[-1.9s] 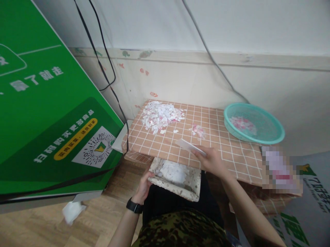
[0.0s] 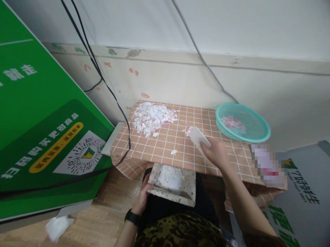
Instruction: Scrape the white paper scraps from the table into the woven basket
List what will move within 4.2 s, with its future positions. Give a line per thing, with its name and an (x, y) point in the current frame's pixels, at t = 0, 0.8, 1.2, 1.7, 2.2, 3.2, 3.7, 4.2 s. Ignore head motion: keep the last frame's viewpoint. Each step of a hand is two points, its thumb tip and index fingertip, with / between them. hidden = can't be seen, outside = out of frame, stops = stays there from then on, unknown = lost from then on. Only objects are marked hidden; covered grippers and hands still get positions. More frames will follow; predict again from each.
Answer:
white plastic scraper card: (199, 139) (191, 133) (193, 132) (192, 131) (191, 130) (193, 137) (198, 140) (191, 137)
right hand: (203, 142)/(201, 142) (195, 136)/(192, 134) (197, 132)/(195, 132) (194, 131)/(193, 129) (193, 130)/(192, 130) (196, 137)/(194, 137) (201, 143)/(200, 143) (194, 139)/(193, 138)

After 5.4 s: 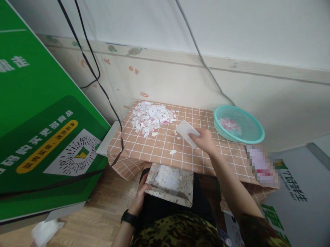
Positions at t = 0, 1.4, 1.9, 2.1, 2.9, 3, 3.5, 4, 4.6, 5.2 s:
white plastic scraper card: (188, 133) (189, 131) (191, 139) (189, 140) (186, 148) (186, 149) (184, 157) (175, 166) (173, 157) (163, 155)
small clump of white paper scraps: (173, 152) (173, 152) (173, 152) (173, 152) (173, 152) (173, 152) (170, 156) (165, 163) hidden hidden
left hand: (149, 184)/(151, 173) (150, 185)/(151, 173) (149, 184)/(151, 173) (149, 184)/(150, 173) (149, 184)/(150, 173) (149, 185)/(151, 173) (148, 185)/(149, 174) (141, 184)/(145, 175) (141, 184)/(145, 175) (145, 186)/(148, 175)
right hand: (191, 133)/(189, 133) (192, 133)/(190, 131) (194, 141)/(192, 140) (194, 145)/(190, 141) (191, 152)/(185, 148) (192, 154)/(186, 149) (191, 163)/(183, 156) (184, 171)/(173, 164) (177, 163)/(170, 157) (164, 158)/(162, 152)

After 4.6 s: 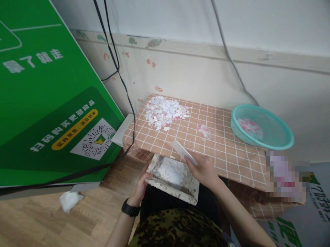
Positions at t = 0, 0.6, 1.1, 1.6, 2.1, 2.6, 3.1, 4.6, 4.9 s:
white plastic scraper card: (184, 153) (174, 149) (182, 137) (181, 132) (208, 133) (211, 126) (205, 127) (170, 124) (179, 124)
rectangular woven basket: (174, 178) (173, 180) (180, 184) (179, 184) (181, 183) stops
left hand: (151, 174)/(154, 166) (154, 176)/(157, 167) (160, 181)/(164, 171) (160, 180)/(163, 170) (161, 180)/(162, 170) (161, 180)/(162, 170) (162, 180)/(164, 171) stops
right hand: (188, 159)/(181, 152) (176, 152)/(174, 147) (185, 139)/(184, 137) (183, 134)/(183, 131) (211, 134)/(210, 131) (215, 131)/(212, 127) (208, 130)/(204, 126) (179, 122)/(176, 123) (187, 122)/(186, 124)

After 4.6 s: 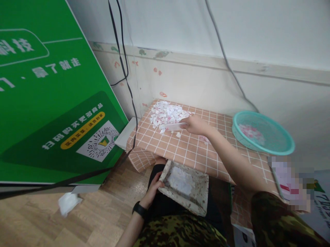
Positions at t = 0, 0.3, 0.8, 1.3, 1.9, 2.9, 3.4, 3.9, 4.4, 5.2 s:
white plastic scraper card: (175, 127) (183, 127) (184, 131) (197, 138) (200, 147) (196, 165) (183, 131) (179, 130) (179, 128) (177, 132)
rectangular woven basket: (185, 186) (184, 186) (185, 186) (184, 186) (183, 185) (178, 181) (183, 185) stops
white paper scrap: (178, 135) (178, 135) (181, 137) (189, 139) (189, 144) hidden hidden hidden hidden hidden
left hand: (163, 185)/(166, 174) (163, 184)/(166, 173) (163, 184)/(166, 173) (162, 184)/(166, 173) (162, 183)/(164, 173) (156, 180)/(159, 171) (161, 187)/(163, 174) stops
right hand: (183, 125)/(180, 127) (190, 126)/(189, 128) (191, 130)/(187, 131) (201, 141)/(199, 141) (204, 149)/(199, 146) (202, 169)/(194, 166) (187, 132)/(184, 130) (183, 132)/(179, 130) (183, 130)/(180, 128) (182, 133)/(180, 133)

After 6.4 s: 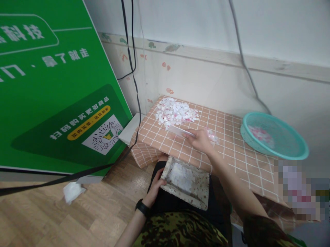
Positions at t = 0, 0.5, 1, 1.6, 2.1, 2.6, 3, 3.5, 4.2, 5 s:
white plastic scraper card: (180, 132) (167, 141) (210, 138) (179, 126) (179, 127) (183, 130) (186, 131) (190, 130) (193, 131) (188, 132)
small clump of white paper scraps: hidden hidden hidden hidden (165, 128) (171, 131) (174, 131) stops
right hand: (185, 135)/(180, 134) (173, 151)/(167, 143) (213, 144)/(212, 140) (183, 129)/(180, 128) (181, 126)/(181, 129) (185, 129)/(187, 131) (189, 131)/(188, 132) (193, 130)/(193, 133) (195, 130)/(195, 130) (190, 132)/(191, 132)

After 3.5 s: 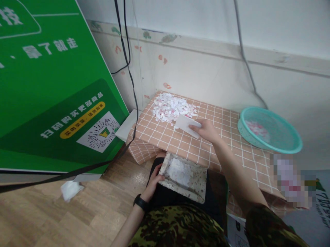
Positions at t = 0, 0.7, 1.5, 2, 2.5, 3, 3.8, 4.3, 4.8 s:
white plastic scraper card: (188, 126) (191, 127) (186, 128) (184, 121) (192, 131) (197, 135) (201, 139) (189, 157) (185, 146)
rectangular woven basket: (183, 176) (183, 177) (183, 177) (183, 177) (183, 176) (183, 177) (175, 171) (173, 171) (171, 171)
small clump of white paper scraps: (175, 128) (176, 127) (173, 128) (174, 128) (178, 138) (179, 138) (178, 144) (174, 153) hidden
left hand: (162, 177)/(164, 164) (162, 177)/(164, 165) (162, 177)/(164, 165) (162, 177)/(164, 164) (162, 177)/(164, 165) (162, 177)/(164, 165) (154, 172)/(156, 165) (152, 169)/(154, 164) (148, 169)/(150, 167)
right hand: (190, 126)/(191, 129) (193, 126)/(193, 125) (187, 128)/(188, 128) (187, 122)/(187, 124) (194, 133)/(192, 133) (201, 137)/(198, 136) (206, 142)/(203, 141) (195, 160)/(186, 156) (193, 152)/(184, 146)

